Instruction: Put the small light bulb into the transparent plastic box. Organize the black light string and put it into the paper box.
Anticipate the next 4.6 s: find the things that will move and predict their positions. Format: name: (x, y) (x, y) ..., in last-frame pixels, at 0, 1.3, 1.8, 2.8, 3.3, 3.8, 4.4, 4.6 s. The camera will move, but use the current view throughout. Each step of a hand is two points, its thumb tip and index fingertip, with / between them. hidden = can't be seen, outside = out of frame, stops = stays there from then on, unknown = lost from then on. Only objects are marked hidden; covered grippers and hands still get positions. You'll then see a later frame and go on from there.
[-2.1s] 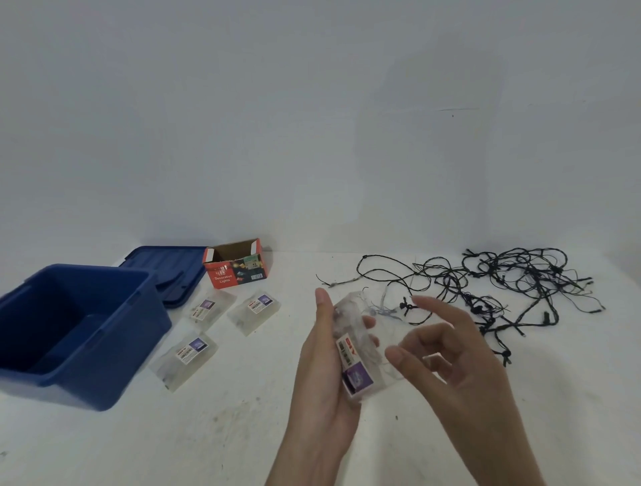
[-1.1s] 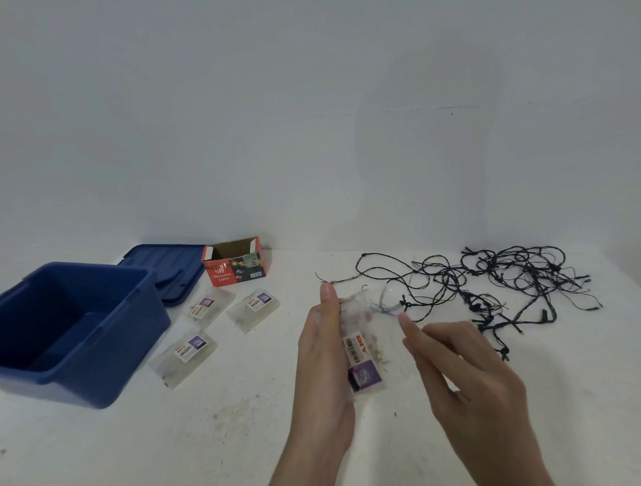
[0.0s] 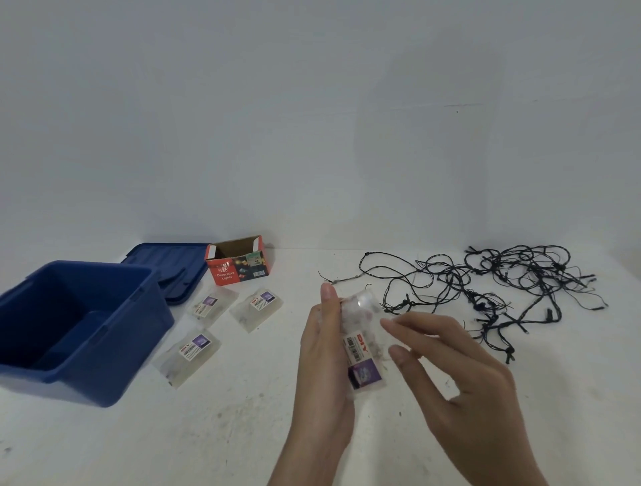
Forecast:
transparent plastic box with purple label: (363, 344) (372, 314) (385, 328) (232, 323) (249, 337) stops
black light string: (411, 280) (411, 280) (411, 280) (411, 280) (411, 280) (433, 250) (410, 188) (412, 220)
left hand: (334, 284)/(370, 296) (327, 289)/(371, 288) (397, 381)/(382, 305) (262, 345)/(253, 311) (366, 316)/(364, 295) (429, 222)/(412, 171) (406, 174)/(401, 134) (429, 97)/(428, 110)
right hand: (396, 345)/(379, 313) (355, 373)/(384, 279) (414, 379)/(414, 292) (294, 367)/(289, 340) (417, 305)/(413, 274) (408, 197)/(406, 193) (440, 79)/(448, 86) (420, 85)/(412, 83)

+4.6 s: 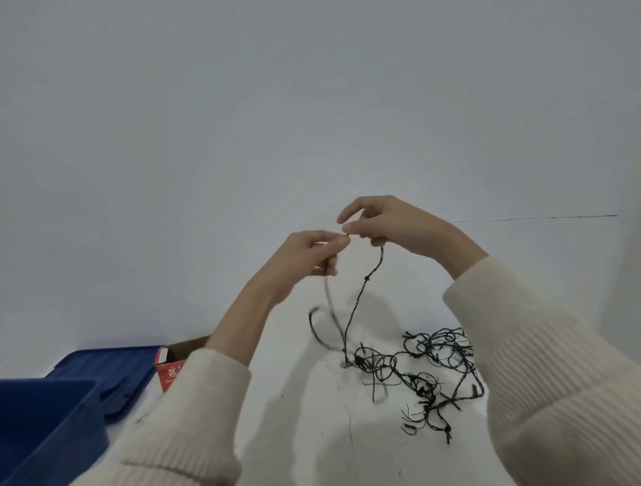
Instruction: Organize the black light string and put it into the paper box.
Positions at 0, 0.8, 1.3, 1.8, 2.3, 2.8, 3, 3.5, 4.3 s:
black light string: (351, 316) (353, 306) (335, 274) (324, 298) (355, 329) (340, 325) (329, 320) (347, 301) (349, 291)
left hand: (349, 237)/(350, 242) (338, 193)/(356, 207) (281, 206)/(299, 196) (336, 204)/(350, 206) (357, 265)/(339, 250) (318, 271)/(321, 289) (345, 220)/(351, 236) (309, 271)/(300, 283) (323, 217)/(323, 238)
right hand: (343, 229)/(338, 226) (363, 161)/(361, 170) (401, 193)/(395, 196) (386, 111)/(380, 118) (353, 179)/(350, 180) (428, 147)/(422, 128) (390, 197)/(361, 179) (442, 149)/(449, 168) (391, 190)/(398, 196)

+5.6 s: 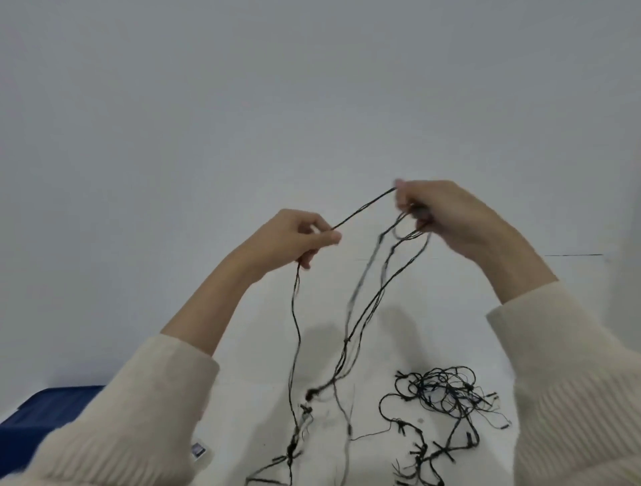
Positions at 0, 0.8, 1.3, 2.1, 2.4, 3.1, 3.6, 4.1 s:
black light string: (351, 326) (417, 315) (407, 304) (397, 321) (408, 338) outside outside (390, 470)
left hand: (340, 231)/(335, 245) (301, 271)/(303, 289) (296, 294)/(291, 305) (335, 247)/(330, 253) (327, 281)/(326, 288) (411, 458)/(404, 462) outside (343, 327)/(347, 327)
right hand: (391, 184)/(402, 203) (385, 212)/(394, 212) (416, 174)/(427, 189) (353, 247)/(366, 262) (385, 260)/(397, 273) outside/(406, 438) (382, 452)/(380, 474) (356, 343)/(345, 355)

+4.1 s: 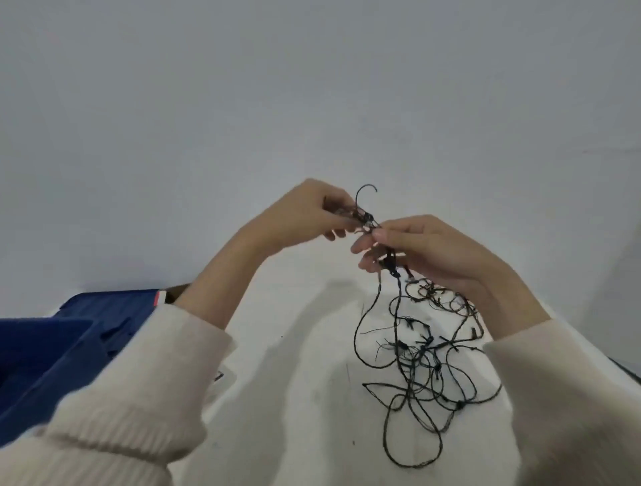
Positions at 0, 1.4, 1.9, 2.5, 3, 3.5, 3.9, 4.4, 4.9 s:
black light string: (403, 351) (338, 216) (337, 208) (333, 194) (287, 215) (270, 208) (315, 271) (349, 222) (341, 231)
left hand: (357, 221)/(362, 222) (352, 42)/(355, 62) (301, 53)/(303, 77) (342, 209)/(348, 206) (303, 170)/(294, 190) (291, 148)/(292, 164) (307, 182)/(308, 178) (312, 250)/(321, 248) (303, 252)/(314, 218)
right hand: (372, 235)/(359, 248) (363, 39)/(352, 65) (391, 98)/(384, 104) outside (461, 66)/(462, 54) (392, 222)/(403, 221) (323, 165)/(307, 173) (367, 102)/(331, 99) (345, 121)/(312, 130)

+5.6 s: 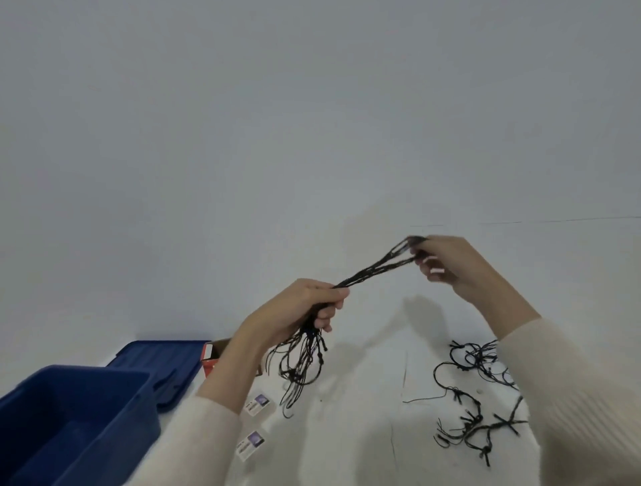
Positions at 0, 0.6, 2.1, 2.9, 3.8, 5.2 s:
black light string: (320, 316) (251, 317) (263, 292) (300, 316) (307, 356) hidden
red paper box: (216, 357) (216, 357) (222, 344) (302, 356) (307, 359) (303, 352)
left hand: (351, 291)/(339, 304) (253, 244)/(254, 265) (237, 348)/(241, 349) (313, 358)/(320, 362) (312, 372)/(301, 383) (349, 351)/(361, 350)
right hand: (414, 247)/(412, 253) (281, 324)/(274, 311) (281, 287)/(275, 288) (302, 321)/(294, 316) (326, 361)/(328, 349) (388, 351)/(373, 351)

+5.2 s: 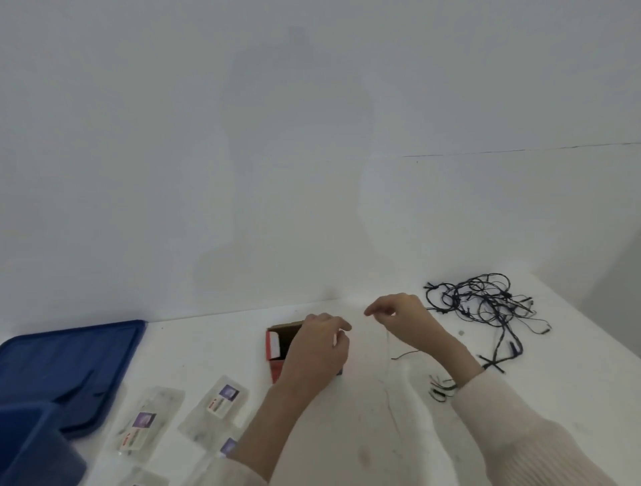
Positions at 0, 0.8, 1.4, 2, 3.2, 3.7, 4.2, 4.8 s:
black light string with bulbs: (486, 316) (507, 323) (542, 317) (534, 287) (508, 260) (507, 260) (496, 278) (493, 262)
red paper box: (295, 352) (517, 422) stops
left hand: (340, 324)/(351, 318) (550, 326)/(528, 292) (530, 198)/(534, 214) (572, 185)/(558, 203) outside (593, 141)/(589, 163) (585, 167)/(572, 178) (558, 148)/(543, 160)
right hand: (381, 313)/(362, 315) (540, 298)/(541, 299) outside outside outside (617, 163)/(601, 159) outside outside

